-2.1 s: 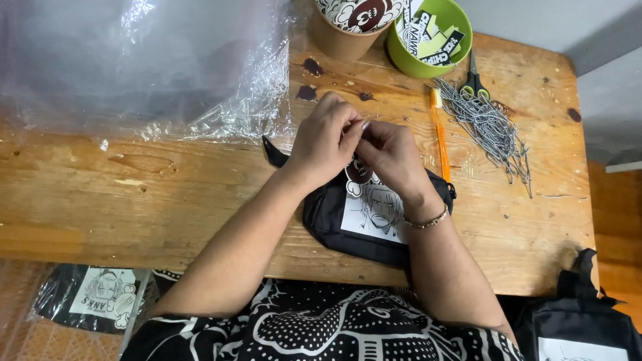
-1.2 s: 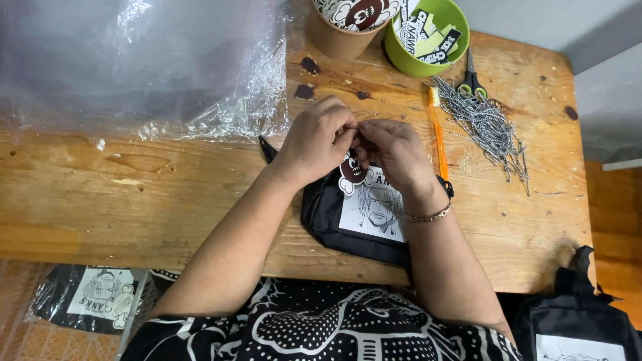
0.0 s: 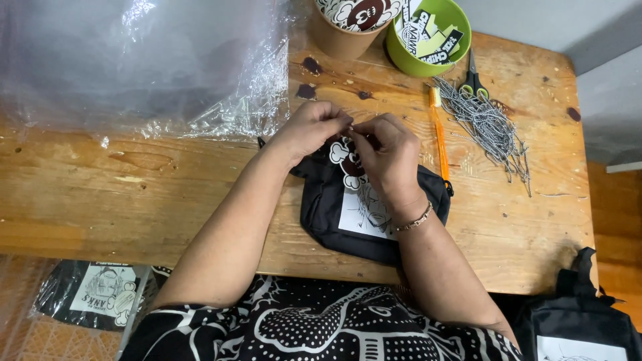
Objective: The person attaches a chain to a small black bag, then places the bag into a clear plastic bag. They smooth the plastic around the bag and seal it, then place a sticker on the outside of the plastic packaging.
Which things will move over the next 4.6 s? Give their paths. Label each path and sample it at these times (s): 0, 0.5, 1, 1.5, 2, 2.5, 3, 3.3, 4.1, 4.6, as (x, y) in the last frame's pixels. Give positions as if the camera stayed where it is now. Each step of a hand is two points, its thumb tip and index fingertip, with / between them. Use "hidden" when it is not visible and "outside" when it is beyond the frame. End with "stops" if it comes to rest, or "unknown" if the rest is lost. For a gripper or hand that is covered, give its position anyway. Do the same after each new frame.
left hand: (353, 120)/(353, 123) (351, 123)/(351, 117) (358, 137)/(365, 118) (352, 131)/(346, 99) (344, 127)/(340, 101) (345, 127)/(353, 112) (350, 126)/(353, 120) (350, 123)/(355, 120) (345, 131)/(351, 130) (349, 132)/(341, 137)
right hand: (352, 131)/(355, 129) (361, 128)/(359, 138) (360, 119)/(362, 133) (358, 125)/(357, 126) (352, 144)/(351, 141) (352, 130)/(352, 129) (350, 135)/(347, 133) (348, 131)/(347, 132) (350, 136)/(352, 131) (351, 135)/(353, 131)

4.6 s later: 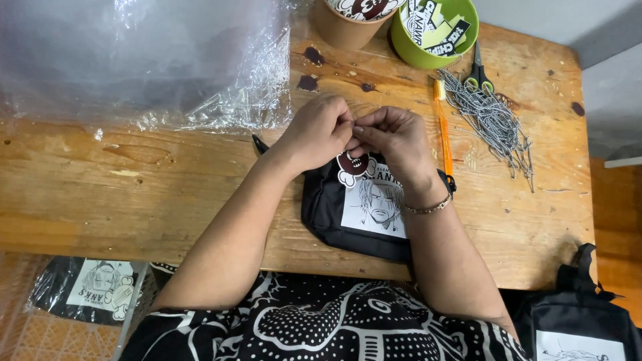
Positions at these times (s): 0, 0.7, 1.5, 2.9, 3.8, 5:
left hand: (351, 126)/(344, 132) (346, 131)/(349, 133) (355, 145)/(343, 145) (356, 122)/(356, 126) (341, 120)/(340, 127) (344, 124)/(337, 130)
right hand: (354, 130)/(356, 125) (351, 139)/(355, 132) (358, 137)/(362, 131) (356, 133)/(355, 131) (344, 151)/(344, 144) (346, 141)/(347, 133)

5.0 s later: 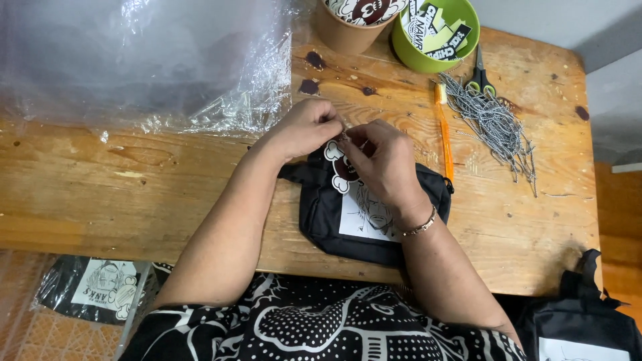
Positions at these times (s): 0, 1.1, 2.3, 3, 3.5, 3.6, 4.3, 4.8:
small black pouch with white print: (372, 207) (372, 207) (372, 207) (377, 174) (362, 160) (359, 159) stops
skull-and-crossbones tag with chain: (348, 165) (347, 167) (350, 165) (366, 117) (380, 112) (380, 112) (384, 118) (384, 118)
left hand: (344, 126)/(338, 132) (346, 130)/(344, 131) (340, 203)/(351, 149) (351, 135)/(337, 95) (367, 173)/(342, 124) (365, 170)/(340, 119) (358, 160)/(353, 121) (367, 165)/(351, 123)
right hand: (346, 143)/(347, 135) (347, 139)/(349, 140) (373, 178)/(375, 152) (397, 144)/(400, 127) (397, 138)/(394, 118) (374, 151)/(372, 137) (349, 193)/(352, 167) (401, 158)/(403, 146)

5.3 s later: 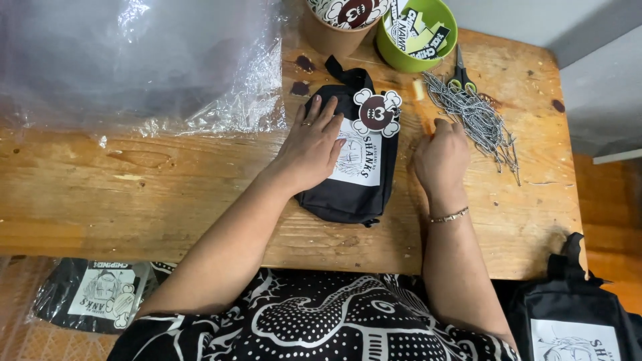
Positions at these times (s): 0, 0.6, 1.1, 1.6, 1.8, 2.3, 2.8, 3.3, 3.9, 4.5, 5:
small black pouch with white print: (349, 153) (348, 154) (352, 149) (352, 149) (350, 150) (346, 146) (348, 146) (349, 146) (351, 143) (359, 158) (375, 170)
skull-and-crossbones tag with chain: (376, 112) (376, 112) (376, 112) (376, 112) (376, 112) (376, 112) (376, 112) (376, 112) (376, 112) (368, 112) (361, 120)
orange toothbrush: (425, 120) (366, 172) (349, 201) (391, 182) (389, 186) (381, 178) (357, 187) (394, 142) (401, 158) (421, 164) (433, 165)
left hand: (343, 141)/(340, 118) (339, 112)/(343, 111) (349, 127)/(340, 111) (343, 144)/(342, 113) (343, 145)/(341, 114) (334, 140)/(330, 111) (337, 142)/(332, 114) (336, 140)/(333, 113) (364, 147)/(331, 112) (358, 176)/(330, 118) (357, 171)/(334, 112)
right hand: (428, 138)/(436, 125) (384, 176)/(380, 164) (373, 201)/(366, 196) (410, 189)/(409, 182) (410, 192)/(409, 186) (397, 186)/(390, 179) (374, 187)/(370, 184) (408, 151)/(406, 145) (413, 169)/(411, 164) (429, 177)/(431, 170) (442, 178)/(445, 171)

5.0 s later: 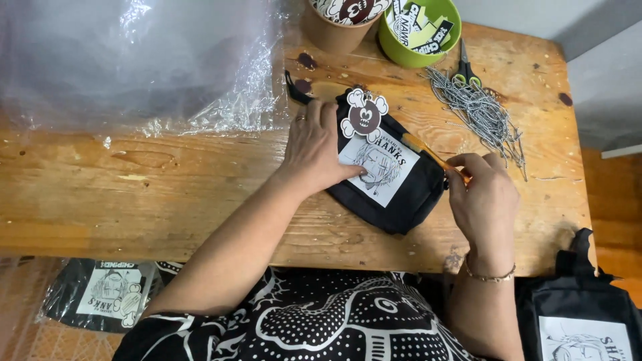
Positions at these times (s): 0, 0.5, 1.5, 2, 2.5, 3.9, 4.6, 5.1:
small black pouch with white print: (379, 166) (377, 169) (377, 186) (373, 186) (376, 177) (383, 179) (444, 154) (454, 152)
skull-and-crossbones tag with chain: (364, 116) (363, 118) (401, 142) (396, 141) (404, 137) (409, 137) (492, 123) (505, 122)
orange toothbrush: (437, 160) (436, 129) (409, 115) (391, 106) stops
clear plastic bag: hidden hidden hidden hidden hidden (231, 126) (266, 124) (289, 133)
left hand: (361, 168)/(337, 109) (350, 162)/(322, 101) (363, 138)/(367, 104) (363, 138)/(358, 128) (343, 119)/(335, 123) (346, 93)/(350, 103) (314, 178)/(310, 177) (340, 201)/(334, 161)
right hand: (447, 174)/(450, 167) (449, 142)/(447, 131) (405, 167)/(392, 131) (391, 165)/(385, 135) (395, 159)/(395, 138) (408, 158)/(407, 135) (475, 144)/(480, 115) (487, 142)/(494, 110)

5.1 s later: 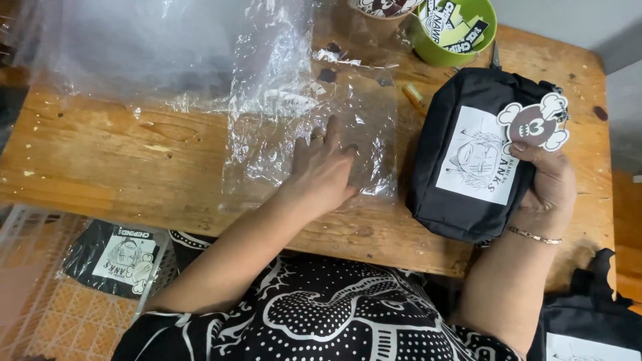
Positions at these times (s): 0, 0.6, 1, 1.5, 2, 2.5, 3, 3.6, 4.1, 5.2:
small black pouch with white print: (475, 155) (454, 188) (457, 213) (416, 224) (421, 213) (390, 204) (400, 187) (410, 175) (391, 152) (371, 142)
skull-and-crossbones tag with chain: (533, 125) (512, 157) (517, 180) (468, 184) (483, 188) (448, 184) (459, 179) (475, 174) (447, 158) (423, 151)
clear plastic bag: (311, 120) (327, 114) (332, 109) (334, 113) (349, 105) (345, 100) (356, 102) (360, 109) (361, 118) (359, 121)
left hand: (354, 192)/(352, 153) (345, 208)/(355, 170) (341, 183)/(344, 184) (364, 147)/(351, 161) (385, 153)/(378, 157) (390, 139)/(387, 138) (402, 152)/(400, 156) (337, 193)/(335, 172) (385, 210)/(373, 187) (433, 177)/(415, 140)
right hand: (512, 147)/(522, 115) (491, 177)/(503, 149) (497, 202)/(507, 171) (444, 202)/(452, 182) (457, 202)/(470, 185) (430, 195)/(437, 184) (442, 186)/(447, 182) (456, 181)/(458, 178) (425, 165)/(428, 160) (397, 194)/(406, 188)

